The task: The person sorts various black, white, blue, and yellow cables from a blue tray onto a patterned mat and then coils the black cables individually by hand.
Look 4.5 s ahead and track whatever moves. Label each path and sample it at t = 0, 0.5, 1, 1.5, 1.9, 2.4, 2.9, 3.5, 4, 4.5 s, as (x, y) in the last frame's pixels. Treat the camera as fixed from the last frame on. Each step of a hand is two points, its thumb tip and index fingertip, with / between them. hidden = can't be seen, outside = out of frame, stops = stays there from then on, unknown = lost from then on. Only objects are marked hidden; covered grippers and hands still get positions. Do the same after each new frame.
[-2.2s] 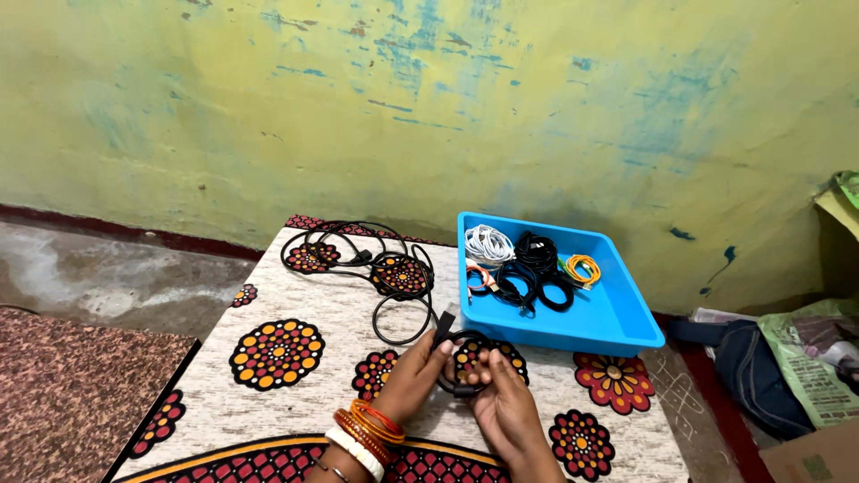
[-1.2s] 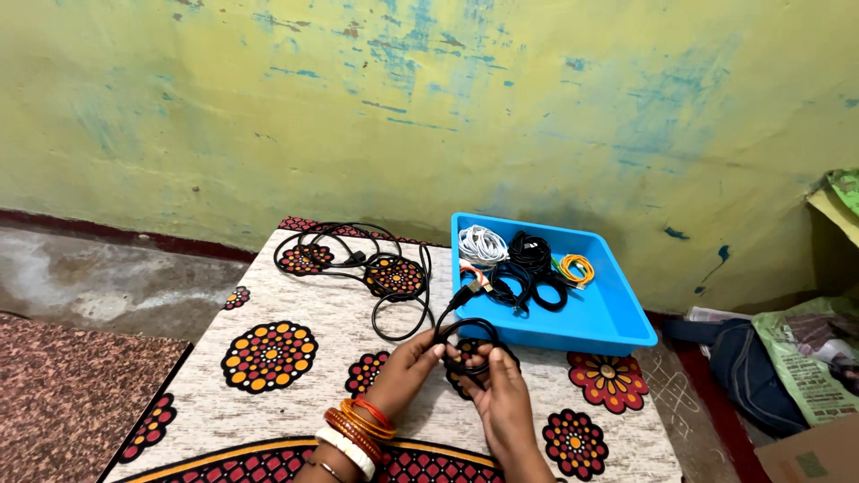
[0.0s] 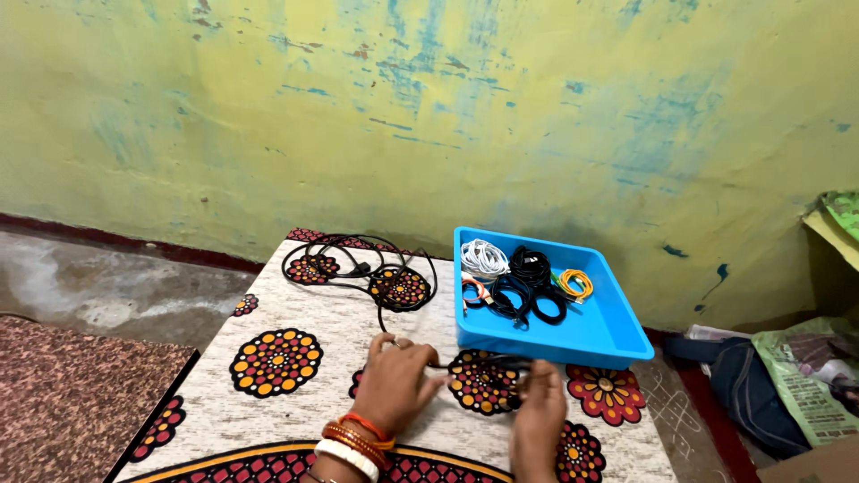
long black USB cable: (440, 366) (486, 356) (473, 352) (442, 345) (446, 348) (433, 333) (446, 351) (456, 353) (436, 333) (411, 325)
left hand: (452, 378)/(434, 359) (469, 379)/(473, 340) (467, 371)/(470, 368) (434, 344)/(444, 361) (442, 350)/(447, 367) (419, 336)/(433, 352) (435, 347)/(458, 352) (449, 358)/(471, 367) (420, 339)/(437, 356) (397, 328)/(416, 334)
right hand: (540, 363)/(525, 370) (542, 360)/(527, 357) (519, 366)/(499, 367) (492, 367)/(474, 366) (507, 363)/(474, 366) (474, 370)/(457, 358) (496, 367)/(479, 362) (495, 367)/(477, 362) (481, 372)/(462, 366) (470, 380)/(452, 384)

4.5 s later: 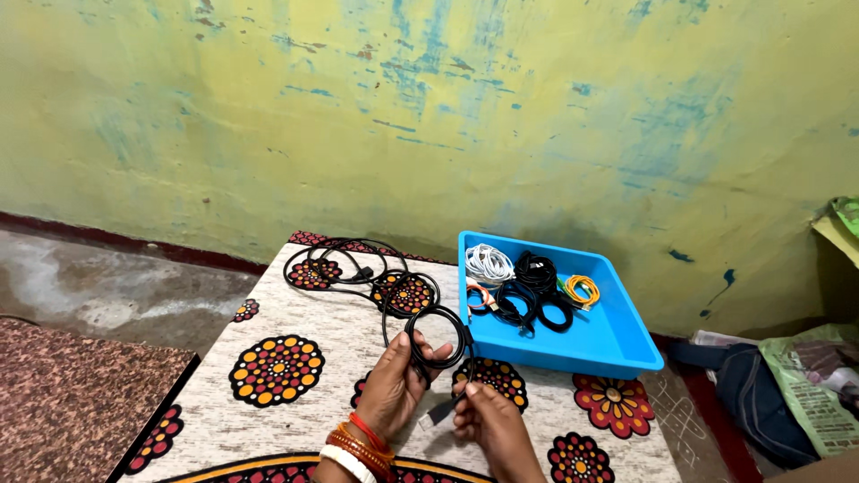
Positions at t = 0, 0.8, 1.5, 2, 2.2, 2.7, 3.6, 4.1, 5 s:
long black USB cable: (415, 333) (455, 354) (389, 344) (400, 339) (408, 334) (483, 355) (495, 358) (474, 362) (453, 365)
left hand: (401, 335)/(420, 341) (442, 367)/(465, 359) (454, 390)/(456, 378) (453, 385)/(457, 359) (444, 378)/(450, 352) (410, 347)/(402, 340) (454, 371)/(458, 355) (468, 379)/(479, 385) (440, 358)/(429, 359)
right hand: (475, 389)/(457, 392) (473, 384)/(456, 401) (449, 397)/(450, 379) (419, 419)/(468, 352) (419, 413)/(458, 360) (542, 368)/(520, 376) (548, 370)/(527, 383) (524, 369)/(502, 382) (476, 387)/(487, 359)

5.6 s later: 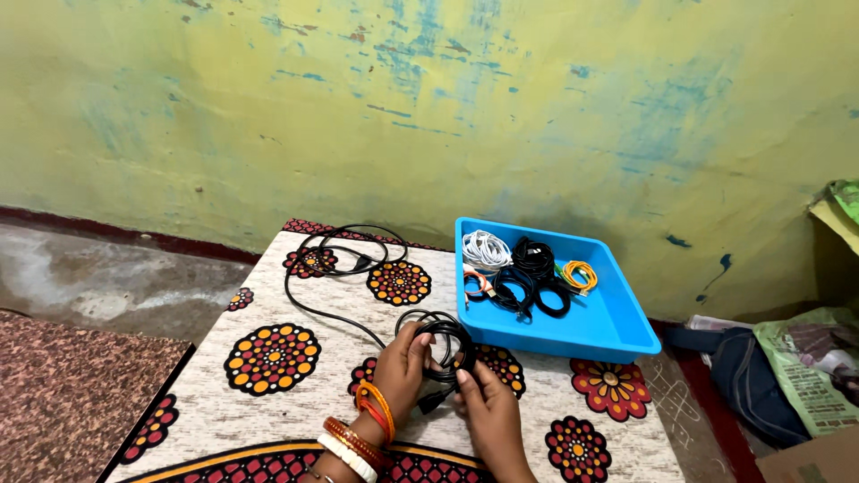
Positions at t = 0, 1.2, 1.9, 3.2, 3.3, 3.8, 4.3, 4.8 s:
long black USB cable: (443, 335) (453, 359) (498, 357) (485, 355) (485, 357) (479, 348) (472, 345) (466, 341)
left hand: (428, 333)/(433, 342) (455, 364)/(446, 346) (452, 384)/(448, 337) (458, 381)/(456, 319) (457, 374)/(461, 323) (459, 349)/(451, 351) (456, 346)/(471, 338) (453, 342)/(461, 347)
right hand: (460, 375)/(452, 365) (472, 377)/(470, 350) (539, 370)/(523, 375) (509, 368)/(495, 371) (509, 368)/(496, 373) (504, 367)/(488, 371) (497, 365)/(480, 363) (482, 369)/(473, 363)

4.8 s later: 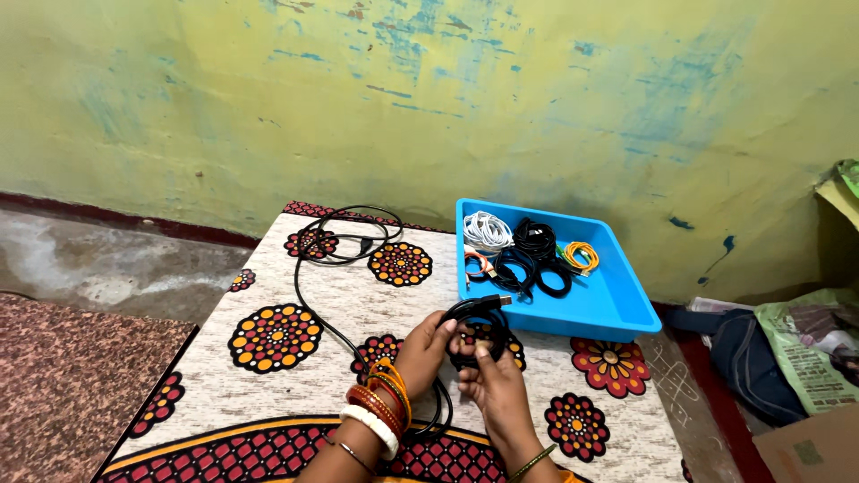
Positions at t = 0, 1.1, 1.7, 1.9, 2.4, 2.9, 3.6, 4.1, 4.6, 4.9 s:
long black USB cable: (467, 322) (471, 344) (504, 345) (505, 346) (488, 347) (478, 351) (481, 331) (477, 324) (454, 323) (468, 337)
left hand: (454, 323)/(462, 327) (416, 311)/(416, 308) (376, 280)/(384, 277) (390, 309)/(409, 296) (422, 321)/(426, 309) (356, 268)/(358, 255) (451, 329)/(459, 317) (464, 333)/(464, 337) (431, 312)/(443, 320) (460, 345)/(453, 345)
right hand: (483, 349)/(474, 343) (515, 342)/(505, 332) (563, 350)/(545, 340) (570, 352)/(551, 340) (550, 344)/(531, 336) (531, 339)/(512, 337) (540, 335)/(524, 324) (522, 338)/(508, 349) (477, 350)/(464, 344) (472, 353)/(496, 316)

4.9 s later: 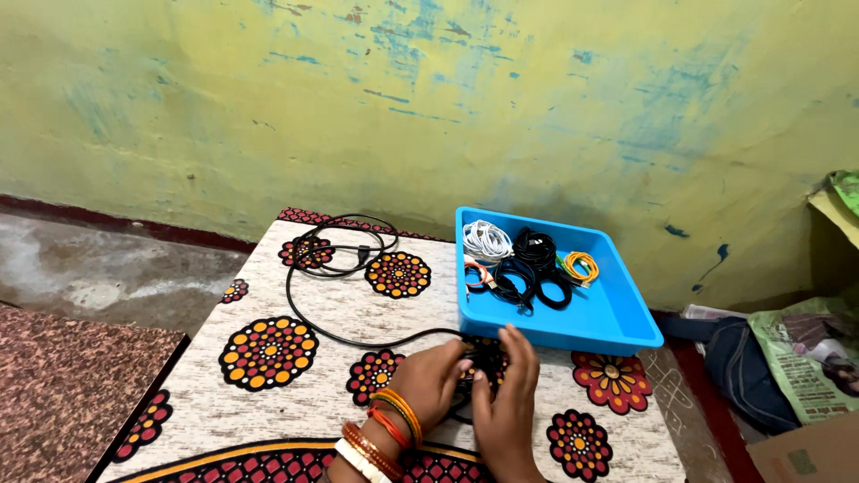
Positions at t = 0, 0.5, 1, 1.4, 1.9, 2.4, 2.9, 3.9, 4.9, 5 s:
long black USB cable: (475, 354) (487, 362) (484, 345) (485, 347) (491, 349) (462, 326) (450, 322) (497, 343) (447, 327) (447, 328)
left hand: (467, 362)/(459, 362) (425, 332)/(448, 323) (460, 352)/(463, 329) (461, 356)/(469, 330) (485, 395)/(477, 370) (447, 341)/(457, 342) (450, 356)/(453, 339) (484, 379)/(473, 347) (416, 312)/(417, 343) (412, 310)/(414, 341)
right hand: (480, 371)/(505, 333) (518, 361)/(513, 345) (509, 347)/(504, 350) (511, 347)/(507, 352) (512, 347)/(498, 348) (478, 344)/(472, 344) (450, 364)/(447, 332) (517, 349)/(497, 343) (477, 352)/(465, 342) (498, 342)/(477, 332)

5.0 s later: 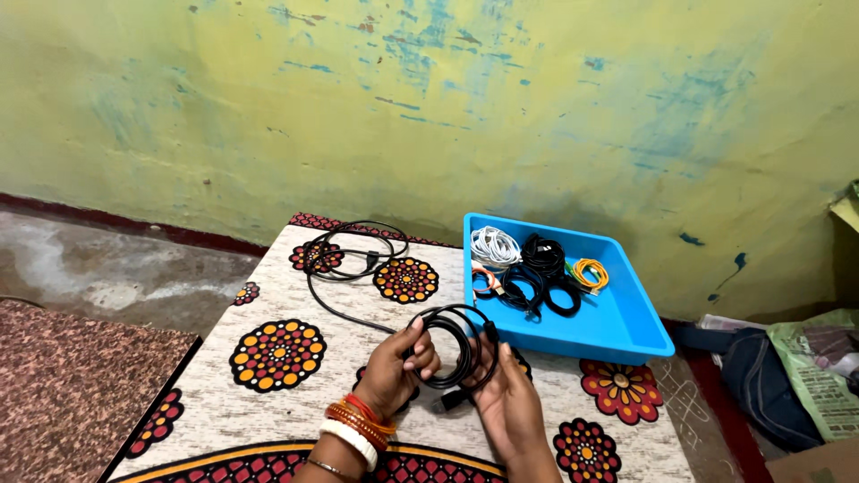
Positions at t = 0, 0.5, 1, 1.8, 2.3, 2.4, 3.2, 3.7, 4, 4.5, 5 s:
long black USB cable: (450, 335) (426, 321) (417, 317) (447, 336) (448, 352) (431, 352) (484, 341) (498, 329) (485, 330) (470, 327) (422, 278)
left hand: (415, 317)/(417, 348) (387, 310)/(401, 336) (377, 311)/(398, 332) (435, 334)/(457, 344) (455, 360)/(447, 371) (448, 366)/(442, 380) (402, 319)/(390, 307) (473, 367)/(466, 329) (469, 363)/(467, 326) (457, 345)/(468, 350) (391, 287)/(406, 299)
right hand: (501, 351)/(481, 340) (463, 365)/(455, 358) (458, 368)/(453, 357) (457, 372)/(460, 369) (463, 392)/(464, 355) (455, 403)/(445, 352) (504, 357)/(507, 343) (546, 357)/(527, 356) (526, 356)/(507, 357) (504, 354)/(483, 352) (442, 391)/(447, 381)

